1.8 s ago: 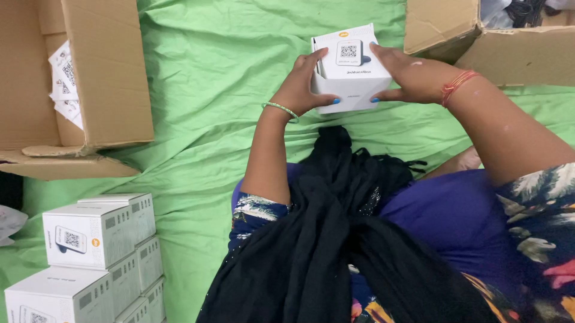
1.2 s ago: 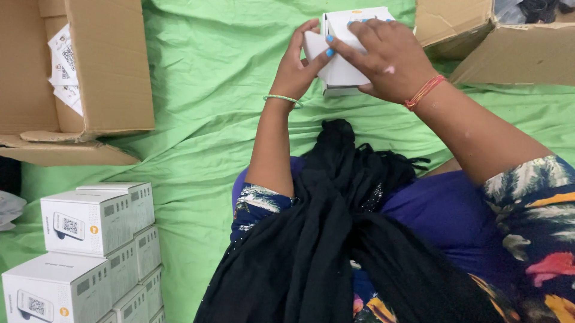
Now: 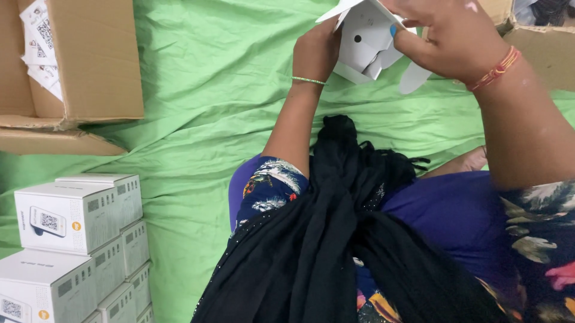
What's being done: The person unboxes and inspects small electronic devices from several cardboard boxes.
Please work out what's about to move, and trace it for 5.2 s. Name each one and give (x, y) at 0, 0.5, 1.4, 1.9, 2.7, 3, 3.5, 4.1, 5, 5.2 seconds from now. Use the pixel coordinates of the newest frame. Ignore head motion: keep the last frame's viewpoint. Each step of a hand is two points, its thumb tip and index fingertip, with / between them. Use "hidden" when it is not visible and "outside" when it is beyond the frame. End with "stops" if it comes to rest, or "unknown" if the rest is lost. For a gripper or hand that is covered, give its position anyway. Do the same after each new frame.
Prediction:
white JioVoiceBox carton: (370, 40) (369, 39) (363, 39) (357, 30) (368, 28) (399, 3) outside outside stops
white JioVoiceBox carton: (66, 216) (66, 216) (66, 216) (66, 216) (66, 216) (66, 216) (66, 216) (66, 216) (91, 206) (93, 207)
left hand: (339, 30)/(342, 13) (333, 33)/(326, 41) (318, 60)/(326, 46) (298, 28)/(276, 7) (349, 59)/(330, 33) (371, 35)/outside outside (535, 28)/outside (118, 225)/(141, 219) (121, 220)/(133, 205)

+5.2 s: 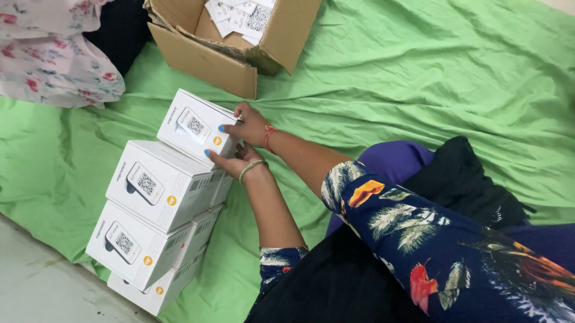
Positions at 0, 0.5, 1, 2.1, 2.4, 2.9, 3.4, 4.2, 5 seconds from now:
white JioVoiceBox carton: (199, 129) (329, 60) outside (551, 37) (547, 33) (547, 26) outside outside outside
left hand: (209, 153)/(214, 144) (310, 107)/(295, 105) (487, 46)/(469, 39) (471, 80)/(460, 54) (460, 63)/(451, 50) (465, 58)/(423, 56) (490, 32)/(477, 29) (514, 77)/(528, 21) (504, 77)/(528, 14)
right hand: (223, 129)/(238, 115) (358, 82)/(357, 64) outside (542, 71)/(540, 75) (541, 77)/(543, 72) (499, 83)/(573, 36) (495, 81)/(556, 25) outside (570, 71)/(574, 64)

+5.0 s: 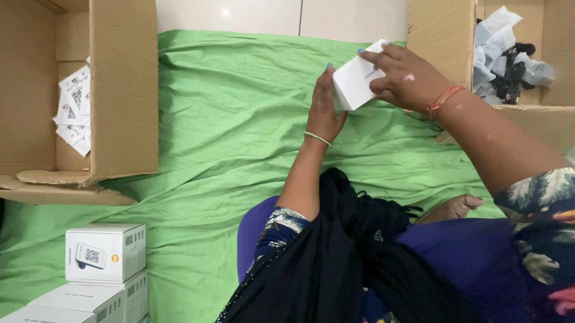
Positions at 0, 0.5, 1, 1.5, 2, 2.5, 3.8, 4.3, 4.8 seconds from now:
white JioVoiceBox carton: (361, 77) (364, 87) (357, 91) (359, 89) (365, 96) (364, 94) (362, 93) (358, 92) (357, 90)
black cable in translucent bag: hidden hidden hidden hidden hidden (353, 103) (359, 130) hidden hidden
left hand: (347, 109)/(328, 67) (345, 124)/(336, 73) (354, 97)/(351, 83) (343, 79)/(341, 77) (352, 98)/(350, 68) (343, 87)/(347, 66) (342, 85)/(346, 71) (339, 90)/(345, 73) (340, 96)/(335, 72)
right hand: (378, 97)/(378, 91) (373, 80)/(381, 69) (366, 138)/(358, 131) (357, 109)/(350, 94) (368, 98)/(363, 92) (363, 108)/(362, 100) (374, 136)/(367, 115) (496, 75)/(514, 68) (386, 124)/(380, 65)

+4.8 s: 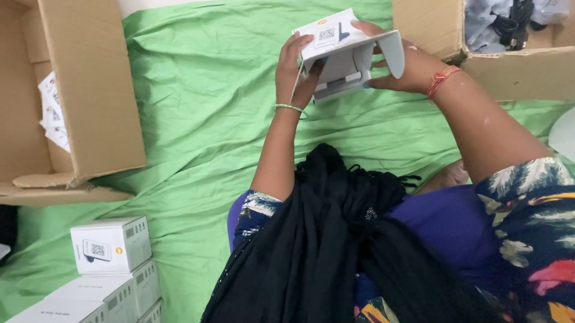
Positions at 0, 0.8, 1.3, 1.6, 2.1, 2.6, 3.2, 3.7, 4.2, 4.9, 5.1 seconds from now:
white JioVoiceBox carton: (336, 56) (341, 60) (341, 68) (338, 64) (343, 65) (342, 67) (346, 62) (343, 63) (347, 61) (353, 66) (358, 66)
left hand: (320, 65)/(310, 38) (305, 81)/(310, 55) (308, 97)/(318, 57) (320, 90)/(311, 50) (323, 87)/(314, 48) (323, 96)/(318, 51) (328, 96)/(308, 55) (332, 99)/(307, 49) (326, 77)/(322, 46) (330, 82)/(324, 47) (329, 80)/(324, 45)
right hand: (370, 89)/(356, 23) (375, 73)/(364, 42) (374, 72)/(360, 54) (374, 74)/(364, 41) (376, 71)/(368, 49) (370, 64)/(364, 56) (374, 69)/(370, 52) (376, 74)/(368, 49) (381, 66)/(373, 40) (372, 68)/(372, 49) (369, 64)/(373, 48)

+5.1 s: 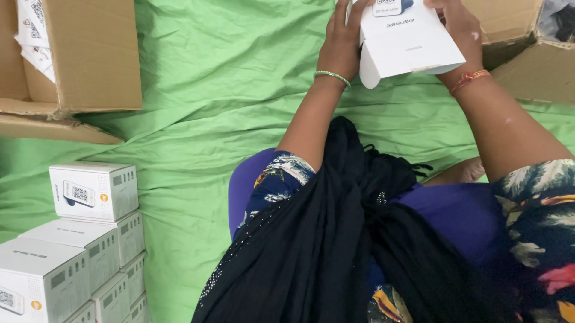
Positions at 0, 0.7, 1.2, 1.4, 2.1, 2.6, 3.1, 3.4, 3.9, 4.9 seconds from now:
white JioVoiceBox carton: (400, 32) (380, 36) (379, 31) (376, 29) (379, 29) (381, 19) (380, 20) (378, 40) (387, 42) outside
left hand: (361, 44)/outside (347, 69)/(364, 17) (350, 62)/(358, 18) (363, 33)/(352, 6) (373, 32)/outside (364, 56)/(373, 7) (365, 71)/(377, 18) (338, 65)/(376, 32) (336, 45)/(323, 25) outside
right hand: (414, 32)/(425, 13) (420, 57)/(412, 24) (409, 72)/(406, 23) (404, 62)/(413, 16) (389, 38)/(399, 26) (399, 80)/(412, 55) (426, 91)/(437, 12) (401, 119)/(379, 57) (396, 100)/(392, 52) outside

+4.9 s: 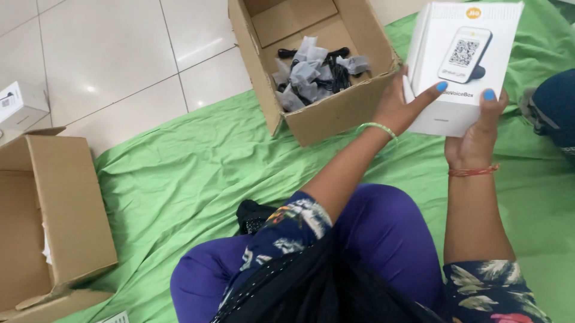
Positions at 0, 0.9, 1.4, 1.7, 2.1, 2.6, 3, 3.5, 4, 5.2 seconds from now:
white JioVoiceBox carton: (462, 66) (467, 86) (416, 117) stops
white JioVoiceBox carton: outside outside outside outside outside outside outside (97, 308) (188, 158) (198, 146)
left hand: (437, 91)/(398, 67) (436, 128)/(433, 97) (347, 121)/(344, 98) (159, 207)/(142, 203) outside outside outside outside/(134, 312) (198, 163)/(197, 158) (237, 158)/(203, 140)
right hand: (482, 98)/(483, 77) (494, 108)/(490, 113) (391, 101)/(406, 70) (211, 200)/(192, 187) (135, 295)/(136, 282) (127, 307)/(138, 294) (142, 309)/(136, 296) (122, 296)/(136, 267) (226, 145)/(235, 136) (239, 148)/(232, 118)

